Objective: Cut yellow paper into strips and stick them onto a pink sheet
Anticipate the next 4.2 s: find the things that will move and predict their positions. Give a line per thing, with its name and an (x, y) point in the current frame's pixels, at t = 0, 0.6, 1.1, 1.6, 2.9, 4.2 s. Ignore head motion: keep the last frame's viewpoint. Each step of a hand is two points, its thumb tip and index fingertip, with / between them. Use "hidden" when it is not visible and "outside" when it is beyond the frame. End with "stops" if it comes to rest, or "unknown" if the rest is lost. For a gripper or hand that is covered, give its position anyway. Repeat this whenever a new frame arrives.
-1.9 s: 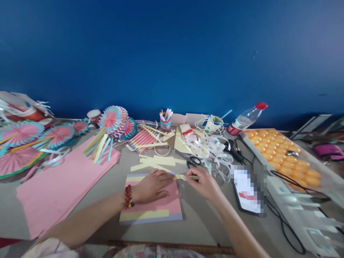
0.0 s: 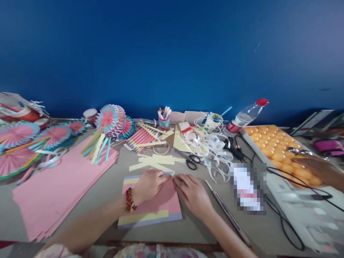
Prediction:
yellow paper strip: (169, 173) (169, 173) (169, 173) (169, 173) (169, 173) (178, 175)
right hand: (179, 187)/(173, 180) (178, 186)/(174, 178) (178, 187)/(173, 178) (177, 184)/(173, 175) (179, 184)/(173, 177) (183, 171)/(181, 172)

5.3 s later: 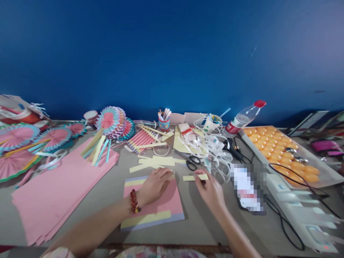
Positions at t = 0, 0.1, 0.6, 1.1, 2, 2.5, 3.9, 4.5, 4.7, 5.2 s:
pink sheet with yellow and purple borders: (153, 204) (153, 204) (155, 196) (154, 185) stops
yellow paper strip: (195, 178) (196, 179) (196, 187) (189, 196) (173, 197) (179, 200) (177, 198) (178, 198) stops
left hand: (168, 181)/(175, 175) (167, 180)/(174, 175) (171, 189)/(178, 181) (176, 208)/(179, 189) (171, 198)/(169, 202) (163, 212)/(170, 209) (165, 210)/(174, 203) stops
right hand: (197, 175)/(195, 174) (197, 176)/(196, 177) (196, 184)/(193, 186) (189, 194)/(185, 193) (179, 198)/(177, 201) (186, 197)/(189, 203) (181, 194)/(181, 198) (184, 195)/(185, 197) (186, 194)/(188, 197) (188, 194)/(188, 197)

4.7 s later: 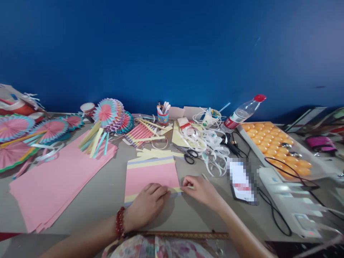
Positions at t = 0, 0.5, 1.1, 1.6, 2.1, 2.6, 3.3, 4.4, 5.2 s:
left hand: (164, 202)/(170, 194) (163, 202)/(170, 193) (163, 201)/(170, 193) (163, 203)/(172, 194) (173, 206)/(180, 197) (179, 199)/(178, 188) (172, 191)/(177, 192) (166, 197)/(174, 196) (166, 197)/(172, 196)
right hand: (184, 186)/(185, 189) (185, 186)/(185, 189) (185, 185)/(185, 188) (185, 186)/(185, 187) (185, 185)/(185, 188) (181, 182)/(184, 193) (183, 189)/(176, 187) (179, 192)/(175, 188) (179, 191)/(176, 188)

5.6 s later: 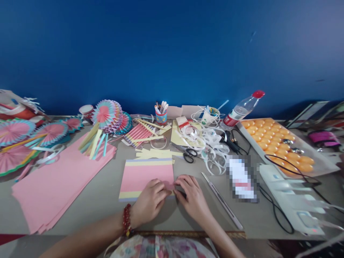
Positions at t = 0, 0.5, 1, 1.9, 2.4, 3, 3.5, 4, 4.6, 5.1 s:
yellow paper strip: hidden (174, 192) (178, 190) (185, 186) (185, 188) (183, 188) (192, 181) (189, 171) stops
left hand: (165, 196)/(172, 196) (165, 195)/(172, 196) (165, 195)/(172, 196) (169, 201)/(175, 184) (173, 201)/(177, 188) (173, 201)/(177, 188) (169, 196)/(177, 189) (168, 192)/(175, 186) (168, 193)/(168, 186) (165, 215)/(169, 187)
right hand: (179, 189)/(175, 186) (178, 187)/(175, 186) (178, 189)/(175, 186) (184, 184)/(181, 183) (188, 185)/(186, 187) (188, 186)/(186, 188) (199, 181)/(196, 180) (186, 188)/(174, 181) (187, 163)/(181, 158) (195, 156)/(192, 155)

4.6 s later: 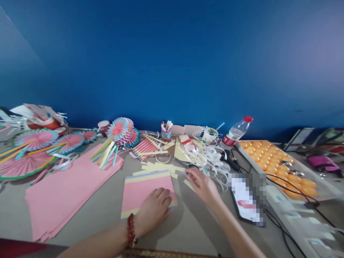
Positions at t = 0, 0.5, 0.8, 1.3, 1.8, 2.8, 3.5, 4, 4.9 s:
pink sheet with yellow and purple borders: (148, 192) (148, 191) (143, 198) (142, 200) (141, 199) (144, 182) (144, 176) (154, 196) (160, 191)
black-handled scissors: (189, 166) (190, 169) (195, 165) (172, 188) (172, 184) hidden (176, 182) (182, 182) (182, 184)
left hand: (170, 209)/(171, 202) (168, 234)/(172, 203) (162, 238)/(167, 210) (158, 250)/(167, 211) (160, 232)/(167, 209) (162, 215)/(164, 194) (151, 185)/(156, 184) (161, 161)/(163, 161) (173, 166)/(169, 168)
right hand: (189, 178)/(183, 173) (197, 172)/(194, 171) (199, 170)/(194, 166) (172, 192)/(171, 185) (173, 190)/(173, 179) unknown

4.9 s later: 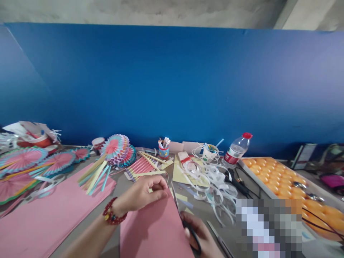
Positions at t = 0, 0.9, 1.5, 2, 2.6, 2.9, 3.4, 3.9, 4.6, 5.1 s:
pink sheet with yellow and purple borders: (154, 229) (153, 228) (152, 229) (152, 230) (150, 200) (135, 209) (134, 246) (137, 247) (153, 248) (147, 230)
black-handled scissors: (182, 219) (181, 216) (180, 217) (180, 218) (191, 200) (192, 202) (189, 201) (189, 197) (183, 190) (181, 195)
left hand: (170, 193)/(166, 194) (173, 194)/(166, 193) (170, 195)/(166, 193) (169, 194)/(166, 193) (142, 180)/(149, 177) (162, 245)/(171, 238) outside outside outside outside
right hand: (186, 231)/(177, 233) (185, 228)/(178, 233) (183, 228)/(181, 233) (182, 226)/(184, 231) (193, 205)/(197, 211) (196, 206)/(199, 205) (195, 204)/(199, 199) (193, 201)/(196, 198) (188, 190)/(190, 190) outside

